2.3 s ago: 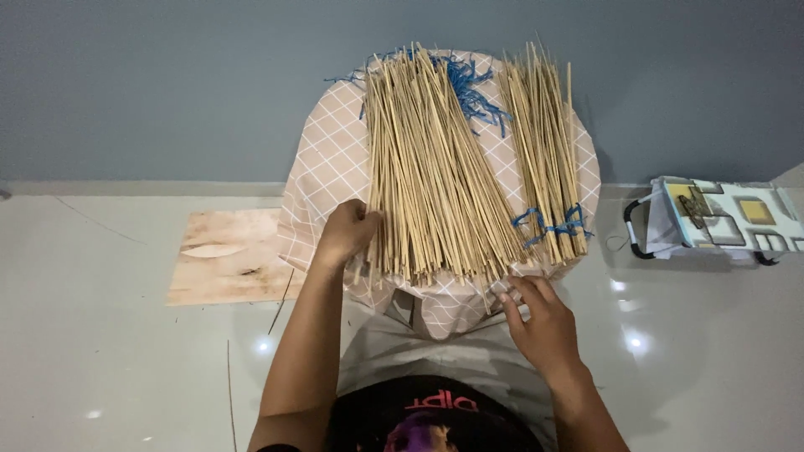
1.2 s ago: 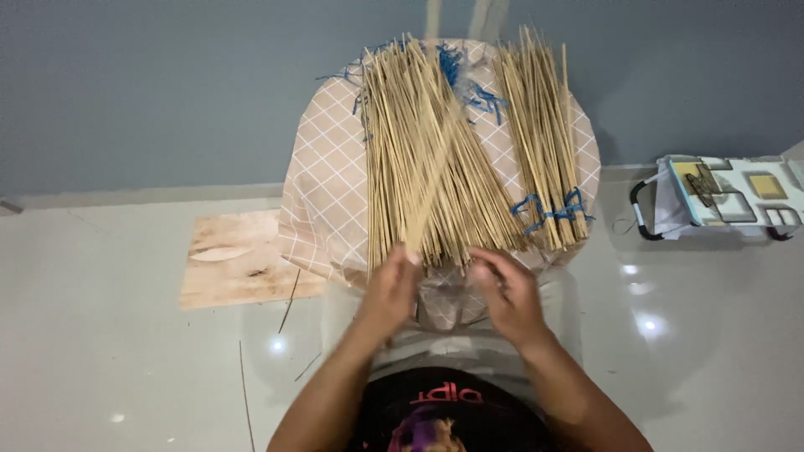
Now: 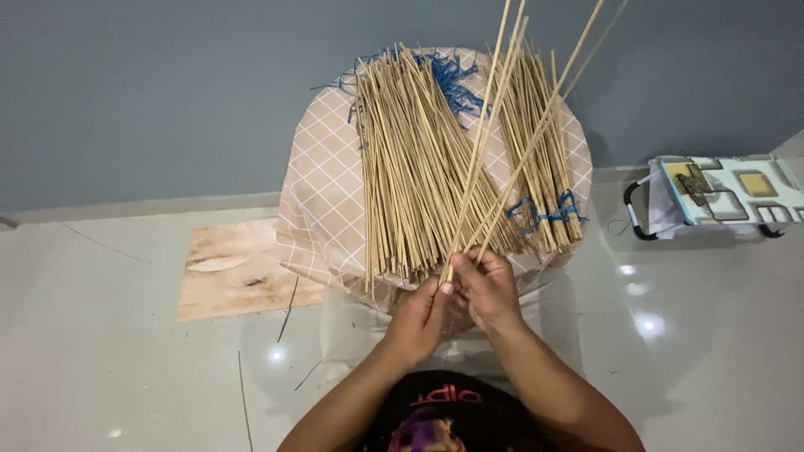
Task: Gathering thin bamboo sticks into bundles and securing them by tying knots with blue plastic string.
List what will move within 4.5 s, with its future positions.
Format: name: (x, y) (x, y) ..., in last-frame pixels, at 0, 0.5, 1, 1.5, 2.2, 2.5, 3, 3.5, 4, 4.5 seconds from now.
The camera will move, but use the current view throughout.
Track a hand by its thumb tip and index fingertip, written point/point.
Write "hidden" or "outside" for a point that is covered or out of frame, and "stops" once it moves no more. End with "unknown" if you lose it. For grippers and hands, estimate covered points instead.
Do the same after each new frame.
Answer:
small bundle of thin bamboo sticks: (496, 151) (543, 164) (560, 165) (592, 166) (668, 196) (604, 135) (624, 144) (640, 145) (635, 144) (628, 148)
left hand: (451, 282)/(459, 298) (435, 282)/(447, 298) (425, 280)/(440, 292) (429, 287)/(450, 283) (356, 269)/(354, 287) (376, 277)/(377, 295) (335, 274)/(341, 289) (361, 276)/(370, 291) (430, 289)/(441, 293) (435, 295)/(448, 298)
right hand: (456, 255)/(460, 263) (485, 243)/(474, 239) (504, 246)/(494, 242) (512, 256)/(499, 257) (641, 184)/(619, 194) (536, 197)/(525, 221) (542, 197)/(529, 221) (508, 210)/(494, 210) (500, 220)/(484, 226) (479, 232)/(468, 233)

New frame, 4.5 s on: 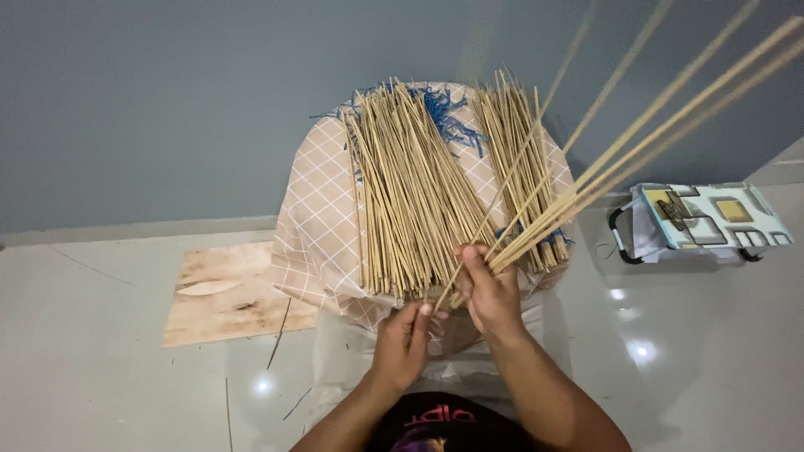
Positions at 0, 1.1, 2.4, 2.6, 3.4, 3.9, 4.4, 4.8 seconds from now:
small bundle of thin bamboo sticks: (603, 176) (604, 163) (590, 194) (593, 239) (617, 183) (618, 172) (539, 182) (630, 205)
left hand: (429, 313)/(442, 316) (358, 265)/(354, 267) (396, 310)/(398, 299) (452, 323)/(458, 307) (360, 189)/(356, 197) (279, 139)/(290, 140) (430, 236)/(437, 227) (376, 235)/(362, 236)
right hand: (470, 252)/(460, 253) (529, 216)/(519, 240) (486, 258)/(493, 233) (510, 247)/(488, 271) (525, 228)/(509, 246) (522, 232)/(509, 245) (469, 281)/(464, 299) (559, 199)/(544, 222)

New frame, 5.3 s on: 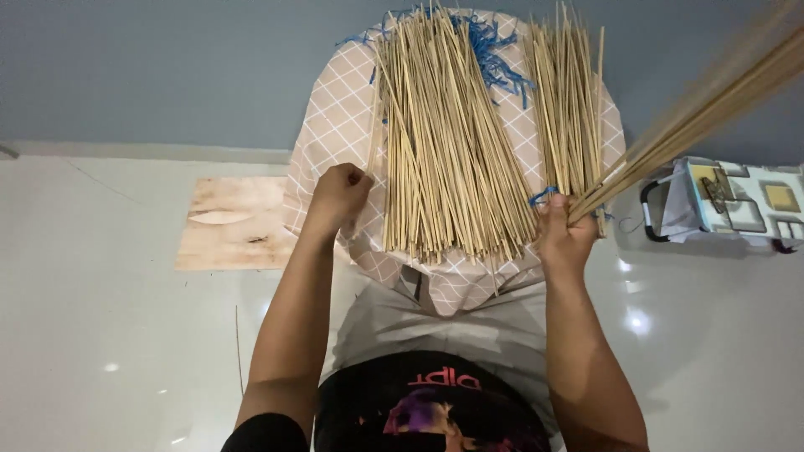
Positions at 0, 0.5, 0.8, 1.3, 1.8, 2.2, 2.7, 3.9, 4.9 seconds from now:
small bundle of thin bamboo sticks: (685, 132) (692, 110) (668, 185) (732, 138) outside (712, 158) (719, 144) (700, 125) (390, 118)
left hand: (374, 188)/(370, 186) (342, 183)/(341, 186) (454, 267)/(461, 263) (440, 320)/(442, 319) (351, 238)/(342, 243) (352, 247)/(356, 244) (322, 253)/(323, 257) (392, 159)/(386, 165) (444, 258)/(439, 246)
right hand: (561, 194)/(545, 215) (556, 195)/(541, 217) (525, 214)/(510, 208) (592, 192)/(570, 196) (640, 185)/(603, 192) (582, 178)/(563, 191) (582, 180)/(563, 193) (547, 198)/(532, 213) (408, 293)/(423, 315)

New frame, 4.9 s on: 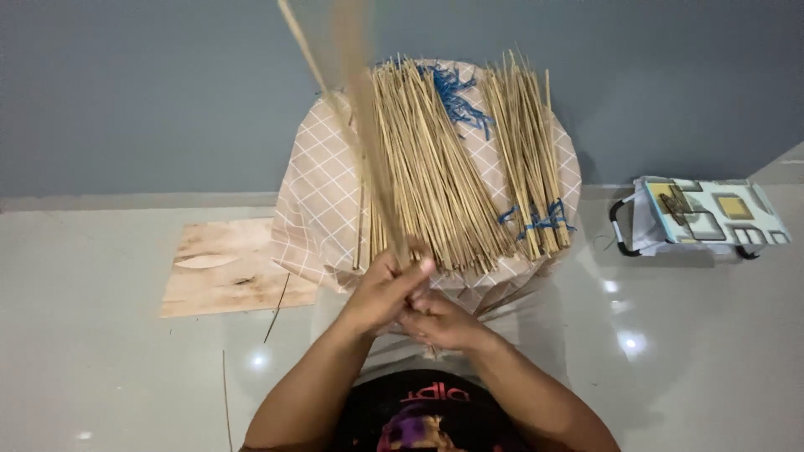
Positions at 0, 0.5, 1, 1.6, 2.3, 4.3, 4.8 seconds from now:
small bundle of thin bamboo sticks: (373, 151) (251, 108) (197, 163) (227, 198) (227, 197) hidden hidden
left hand: (428, 269)/(423, 260) (289, 110)/(293, 128) (281, 180)/(288, 213) (352, 247)/(365, 283) (376, 267)/(378, 291) unknown
right hand: (397, 306)/(413, 326) (387, 353)/(376, 324) (397, 328)/(389, 296) (397, 311)/(397, 303) (410, 319)/(423, 331) (503, 59)/(501, 61) (486, 61)/(485, 62)

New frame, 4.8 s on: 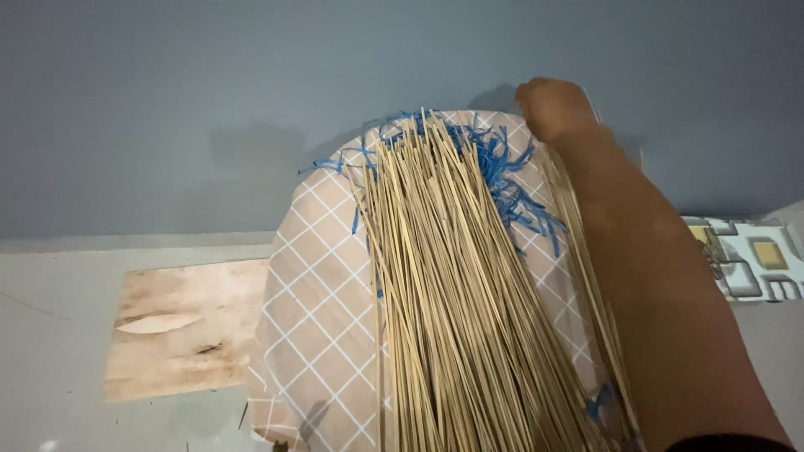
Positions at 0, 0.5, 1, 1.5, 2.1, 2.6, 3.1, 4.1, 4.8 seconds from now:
piece of blue plastic string: hidden (551, 207) outside outside outside outside outside hidden outside
right hand: (527, 103)/(523, 102) (553, 200)/(540, 195) outside outside outside outside outside outside outside

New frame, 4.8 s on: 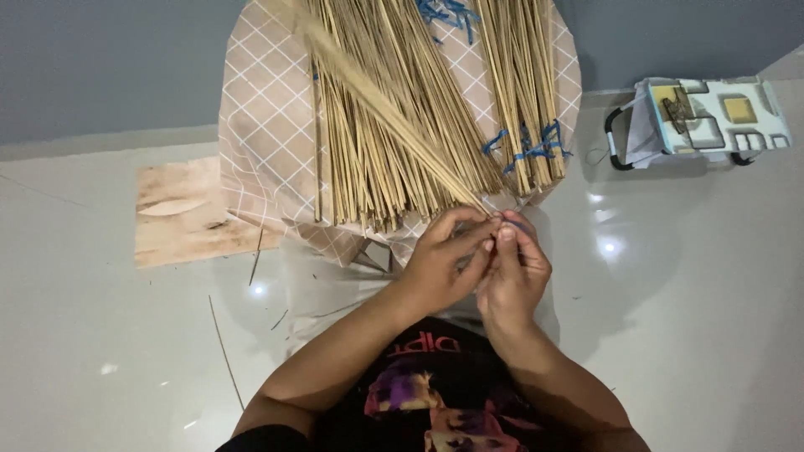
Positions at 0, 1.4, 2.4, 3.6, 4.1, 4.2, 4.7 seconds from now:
small bundle of thin bamboo sticks: (400, 126) (388, 133) (385, 135) stops
piece of blue plastic string: (509, 226) (450, 225) (444, 228) (444, 250) (441, 233) (441, 232) (452, 245)
left hand: (490, 243)/(501, 220) (446, 229)/(451, 222) (436, 225)/(444, 212) (437, 243)/(424, 222) (439, 241)/(447, 223) (441, 238)/(450, 220) (414, 248)/(418, 248)
right hand: (506, 231)/(500, 228) (448, 234)/(454, 215) (453, 225)/(479, 209) (454, 244)/(445, 243) (456, 235)/(448, 232) (455, 235)/(447, 229) (486, 235)/(480, 237)

